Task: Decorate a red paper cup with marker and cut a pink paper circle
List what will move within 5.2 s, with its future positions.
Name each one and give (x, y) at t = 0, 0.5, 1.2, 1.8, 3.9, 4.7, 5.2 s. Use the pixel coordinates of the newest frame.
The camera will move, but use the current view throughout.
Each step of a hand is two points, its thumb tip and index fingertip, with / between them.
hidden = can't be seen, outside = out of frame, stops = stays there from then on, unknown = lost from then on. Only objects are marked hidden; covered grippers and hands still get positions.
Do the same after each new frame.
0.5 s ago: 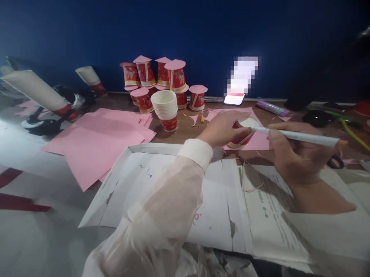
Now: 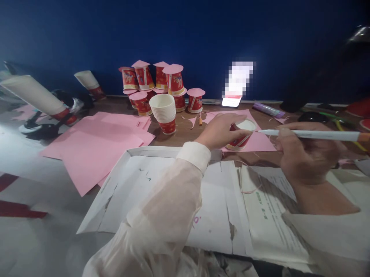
upside-down red paper cup with white base: (242, 134) (242, 133) (245, 130) (245, 130) (194, 113) (187, 119) (187, 119)
white marker with orange end: (303, 138) (315, 137) (234, 152) (247, 151) (309, 129) (295, 132) (287, 133)
orange marker cap: (201, 120) (201, 120) (201, 120) (201, 120) hidden hidden (214, 120)
left hand: (250, 130)/(251, 118) (250, 131)/(250, 118) (248, 131)/(251, 120) (248, 131)/(250, 124) (200, 111)/(190, 103) (204, 129)/(205, 129) (207, 123)/(208, 118)

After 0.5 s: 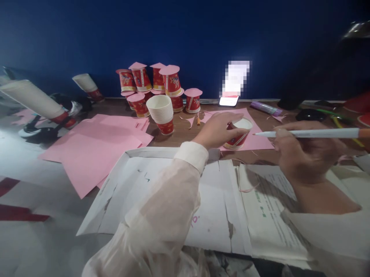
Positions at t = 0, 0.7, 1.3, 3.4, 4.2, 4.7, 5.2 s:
upside-down red paper cup with white base: (239, 132) (242, 129) (242, 128) (191, 114) (184, 120) stops
white marker with orange end: (309, 134) (231, 151) (243, 150) (309, 124) (293, 128) (286, 130) (285, 129)
orange marker cap: (198, 120) (198, 120) (198, 120) hidden hidden (212, 119) hidden
left hand: (246, 129)/(246, 117) (245, 130)/(247, 119) (245, 130)/(247, 123) (197, 112)/(186, 103) (202, 129)/(203, 129) (204, 123)/(206, 118) unknown
right hand: (278, 129)/(274, 132) (226, 148)/(223, 143) (229, 150)/(232, 146) (288, 119)/(278, 117) unknown

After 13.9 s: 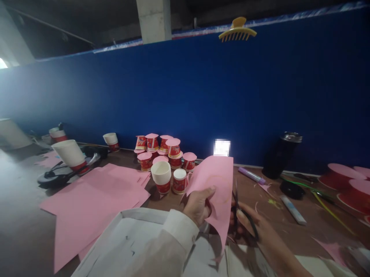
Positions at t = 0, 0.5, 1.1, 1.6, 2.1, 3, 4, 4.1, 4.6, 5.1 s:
right hand: (233, 208)/(228, 205) (233, 210)/(226, 205) (230, 211)/(224, 204) (229, 210)/(224, 203) (228, 210)/(224, 201) (227, 213)/(226, 203) (229, 209)/(224, 204) stops

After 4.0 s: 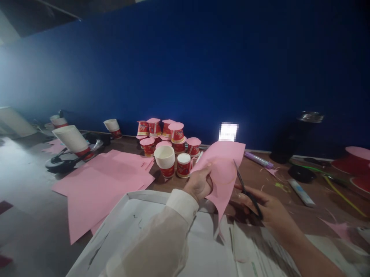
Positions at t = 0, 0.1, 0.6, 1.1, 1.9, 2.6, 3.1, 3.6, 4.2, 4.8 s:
black-handled scissors: (244, 190) (245, 190) (247, 189) (247, 190) (249, 194) (249, 194) (251, 197) stops
left hand: (213, 162)/(215, 158) (215, 163)/(216, 160) (215, 166)/(219, 164) (216, 166)/(217, 164) (212, 162)/(214, 161) (215, 164)/(216, 164) (217, 167)/(217, 167) (216, 168)/(219, 167) (215, 168)/(219, 166) (217, 168)/(218, 169)
right hand: (237, 190)/(230, 186) (237, 191)/(229, 187) (239, 190)/(233, 186) (239, 191)/(234, 188) (241, 197)/(235, 195) (242, 202)/(236, 195) (243, 201)/(237, 194) unknown

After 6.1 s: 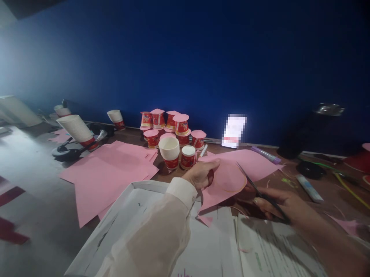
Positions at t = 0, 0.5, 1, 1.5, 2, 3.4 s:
left hand: (221, 161)/(226, 161) (223, 161)/(222, 162) (224, 161)/(224, 164) (223, 159)/(219, 160) (226, 158)/(220, 160) (220, 149)/(215, 157)
right hand: (252, 204)/(243, 192) (252, 200)/(244, 193) (253, 201)/(246, 195) (253, 200)/(247, 194) (252, 202)/(244, 198) (256, 194)/(256, 201)

